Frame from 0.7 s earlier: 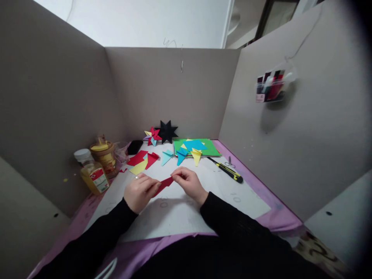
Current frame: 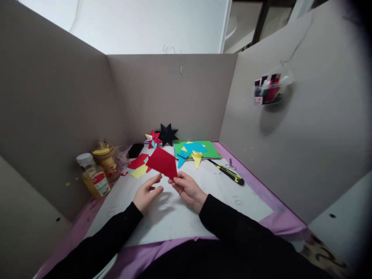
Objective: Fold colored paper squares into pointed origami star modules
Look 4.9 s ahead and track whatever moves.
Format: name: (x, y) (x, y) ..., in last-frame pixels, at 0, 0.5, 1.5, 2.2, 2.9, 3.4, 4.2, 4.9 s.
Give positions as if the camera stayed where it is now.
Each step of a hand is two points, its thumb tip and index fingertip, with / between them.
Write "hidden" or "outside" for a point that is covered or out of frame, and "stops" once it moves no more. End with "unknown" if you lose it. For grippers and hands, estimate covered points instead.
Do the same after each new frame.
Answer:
red origami paper: (163, 163) (156, 173) (164, 188) (163, 186) (163, 176) (166, 183) (167, 180) (165, 183)
left hand: (163, 187)/(161, 177) (143, 173)/(146, 176) (166, 195)/(168, 179) (154, 180)/(157, 172) (150, 181)/(155, 179) (160, 198)/(168, 193) (158, 185)/(155, 173) (153, 177)/(157, 177)
right hand: (175, 178)/(179, 177) (168, 190)/(173, 190) (171, 183)/(172, 169) (174, 182)/(171, 173) (180, 179)/(175, 184) (177, 186)/(173, 188) (178, 174)/(177, 174) (172, 183)/(168, 181)

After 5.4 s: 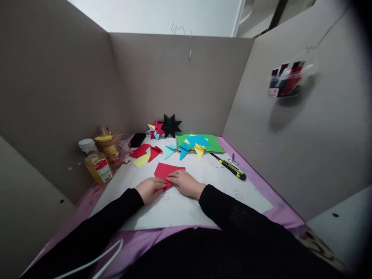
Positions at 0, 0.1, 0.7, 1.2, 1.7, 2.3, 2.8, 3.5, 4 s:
left hand: (165, 189)/(169, 186) (166, 193)/(171, 190) (166, 188)/(171, 189) (170, 189)/(171, 184) (173, 198)/(177, 191) (171, 204)/(178, 197) (170, 186)/(173, 187) (173, 188)/(173, 190) (170, 187)/(174, 177)
right hand: (173, 183)/(165, 180) (174, 182)/(168, 181) (176, 173)/(176, 175) (180, 173)/(178, 173) (184, 179)/(180, 177) (183, 176)/(181, 176) (174, 172)/(175, 174) (167, 172)/(169, 172) (166, 171)/(168, 172)

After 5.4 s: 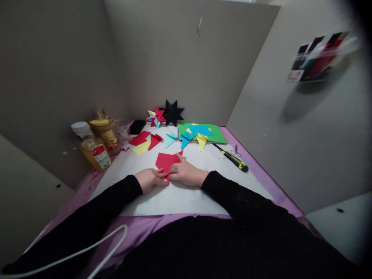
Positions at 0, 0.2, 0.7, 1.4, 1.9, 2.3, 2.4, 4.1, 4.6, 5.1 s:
left hand: (159, 184)/(168, 185) (158, 180)/(168, 181) (160, 185)/(170, 182) (169, 178)/(175, 176) (165, 178)/(171, 176) (164, 181)/(173, 176) (163, 181)/(173, 176) (162, 182)/(171, 177) (160, 181)/(172, 177) unknown
right hand: (172, 177)/(172, 180) (173, 176)/(171, 179) (174, 172)/(174, 175) (173, 171)/(170, 170) (172, 168)/(171, 168) (172, 169)/(171, 168) (172, 169)/(171, 168) (171, 168)/(170, 168) (171, 168)/(170, 168) (170, 163)/(172, 161)

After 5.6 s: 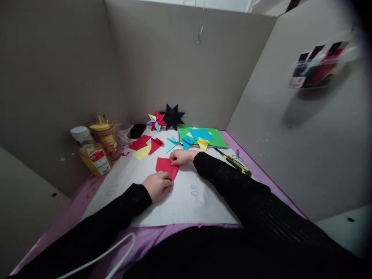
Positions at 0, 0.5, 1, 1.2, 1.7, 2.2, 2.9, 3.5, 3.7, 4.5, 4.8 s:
left hand: (172, 186)/(174, 186) (174, 185)/(175, 180) (173, 185)/(175, 176) (173, 185)/(175, 174) (168, 182)/(175, 175) (166, 178)/(174, 177) (168, 179)/(174, 176) (168, 180)/(175, 176) (168, 179)/(175, 176) (168, 179)/(175, 175) (167, 179)/(173, 170)
right hand: (173, 165)/(175, 165) (174, 162)/(176, 163) (174, 162)/(176, 163) (174, 162)/(176, 164) (179, 161)/(172, 164) (181, 185)/(172, 185) stops

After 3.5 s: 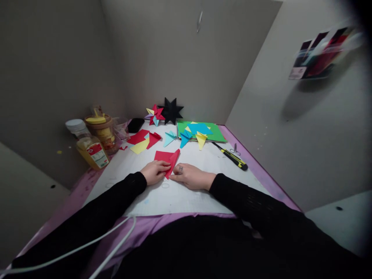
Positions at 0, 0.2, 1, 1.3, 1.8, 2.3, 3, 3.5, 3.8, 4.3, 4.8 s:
left hand: (166, 172)/(172, 169) (166, 172)/(172, 170) (166, 172)/(172, 168) (165, 172)/(171, 164) (164, 173)/(170, 172) (163, 174)/(170, 172) (164, 173)/(170, 173) (162, 178)/(172, 168) stops
right hand: (177, 180)/(169, 179) (177, 181)/(169, 179) (176, 179)/(168, 179) (176, 179)/(168, 179) (176, 179)/(168, 179) (172, 156)/(171, 155) (171, 155)/(173, 157) (170, 156)/(172, 157) (178, 157)/(171, 156) (185, 163)/(176, 158) (181, 167)/(172, 164)

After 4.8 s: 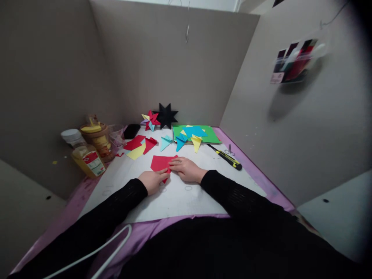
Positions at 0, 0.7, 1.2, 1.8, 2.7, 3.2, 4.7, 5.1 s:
red origami paper: (162, 164) (162, 166) (164, 166) (163, 164) (162, 165) (163, 166) (164, 172) (162, 170)
left hand: (160, 182)/(170, 176) (159, 183)/(169, 183) (155, 188)/(162, 190) (163, 190)/(168, 183) (163, 190)/(169, 183) (144, 169)/(148, 157) (161, 180)/(160, 178) (158, 181)/(161, 177)
right hand: (178, 171)/(169, 168) (177, 175)/(168, 173) (184, 163)/(177, 158) (173, 186)/(163, 176) (176, 171)/(169, 161) (174, 184)/(165, 174) (176, 177)/(168, 174) (180, 183)/(175, 186)

